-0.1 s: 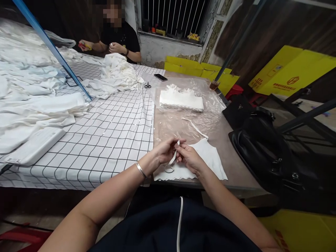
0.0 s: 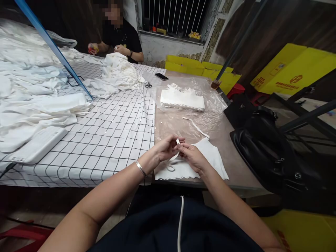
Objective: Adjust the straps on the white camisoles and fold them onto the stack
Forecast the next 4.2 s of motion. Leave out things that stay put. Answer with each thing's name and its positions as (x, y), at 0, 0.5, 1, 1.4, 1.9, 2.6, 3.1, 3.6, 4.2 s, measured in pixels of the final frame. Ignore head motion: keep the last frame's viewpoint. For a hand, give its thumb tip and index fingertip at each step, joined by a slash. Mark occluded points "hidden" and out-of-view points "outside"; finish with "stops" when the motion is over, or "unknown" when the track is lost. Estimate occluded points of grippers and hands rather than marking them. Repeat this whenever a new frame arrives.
white scalloped camisole: (197, 162) (186, 161) (186, 164) (185, 160) (188, 161) (184, 163) (185, 166) (185, 166) (186, 162)
left hand: (178, 139)/(184, 138) (170, 134)/(175, 133) (177, 135)/(180, 137) (174, 126)/(177, 128) (172, 156)/(167, 152) (168, 155)/(162, 150) (171, 154)/(168, 156) (170, 154)/(167, 158) (171, 188)/(178, 172)
right hand: (176, 145)/(176, 150) (190, 172)/(188, 173) (187, 160)/(188, 163) (189, 164)/(189, 168) (181, 128)/(184, 129) (174, 145)/(176, 145) (169, 147)/(170, 148) (170, 151)/(170, 151) (166, 122)/(166, 121)

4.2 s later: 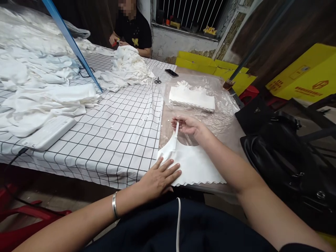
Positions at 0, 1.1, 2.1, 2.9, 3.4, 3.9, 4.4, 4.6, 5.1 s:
white scalloped camisole: (192, 165) (189, 154) (188, 158) (191, 157) (195, 160) (195, 163) stops
left hand: (174, 189)/(182, 173) (218, 196)/(222, 179) (219, 144)/(222, 147) (218, 189)/(218, 179) (199, 153)/(198, 153) (201, 151)/(199, 153) stops
right hand: (174, 120)/(174, 120) (210, 108)/(213, 107) (230, 165)/(221, 168) (231, 101)/(229, 103) (214, 128)/(213, 130) (204, 147)/(205, 145) stops

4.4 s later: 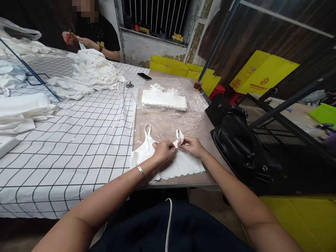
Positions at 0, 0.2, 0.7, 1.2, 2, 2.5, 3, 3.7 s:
white scalloped camisole: (171, 163) (171, 163) (170, 164) (170, 164) (170, 159) (182, 165) (178, 69) (167, 97)
left hand: (176, 150)/(175, 152) (176, 150)/(175, 152) (176, 149)/(174, 152) (175, 150)/(175, 152) (142, 158)/(135, 156) (133, 154)/(126, 148) (142, 50)/(144, 43) (147, 100)/(146, 98)
right hand: (178, 146)/(179, 145) (177, 146)/(179, 145) (179, 145)/(180, 144) (179, 145)/(179, 145) (189, 142)/(197, 144) (218, 148)/(219, 147) (212, 68)/(216, 65) (183, 105)/(187, 103)

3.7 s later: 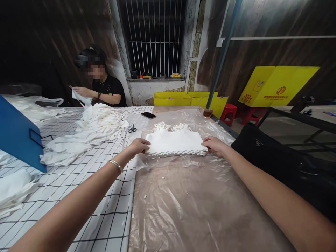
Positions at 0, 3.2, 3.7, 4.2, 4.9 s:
left hand: (151, 148)/(151, 145) outside outside outside outside/(102, 222)

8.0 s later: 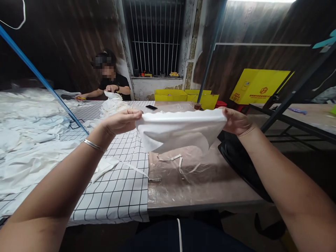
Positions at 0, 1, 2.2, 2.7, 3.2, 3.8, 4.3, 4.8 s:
white scalloped camisole: (181, 130) (192, 172) (181, 115) (188, 176) (188, 177) (181, 175) (182, 176) (177, 177)
left hand: (144, 114)/(139, 121) (162, 174)/(169, 171) (159, 106)/(154, 107) (148, 185)/(155, 175) (130, 151)/(127, 152) (152, 177)/(154, 175) (169, 196)/(172, 182) (176, 205)/(180, 183)
right hand: (218, 110)/(217, 116) (214, 170)/(213, 165) (211, 106)/(213, 103) (220, 178)/(215, 172) (196, 176)/(191, 176) (210, 186)/(208, 179) (182, 158)/(188, 163) (157, 149)/(156, 147)

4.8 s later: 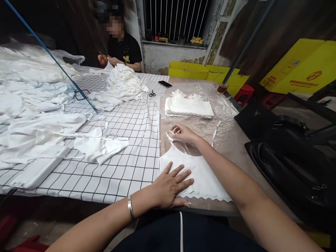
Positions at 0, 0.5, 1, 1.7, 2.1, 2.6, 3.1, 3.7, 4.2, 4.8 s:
white scalloped camisole: (193, 174) (197, 174) (199, 176) (195, 176) (193, 177) (203, 181) (201, 177) (197, 178) (196, 178) (200, 175)
left hand: (190, 207)/(195, 181) (192, 210)/(194, 180) (192, 213)/(194, 180) (193, 213)/(194, 180) (178, 149)/(188, 160) (182, 155)/(186, 156) (175, 148)/(179, 148) (177, 146)/(180, 147) (175, 144)/(178, 145) (179, 163)/(175, 159)
right hand: (170, 136)/(169, 134) (174, 139)/(170, 136) (172, 135)/(176, 134) (176, 126)/(176, 126) (188, 183)/(192, 178) (182, 170)/(180, 171) (195, 197)/(194, 190) (196, 182)/(193, 187) (213, 194)/(204, 192) (196, 131)/(199, 129)

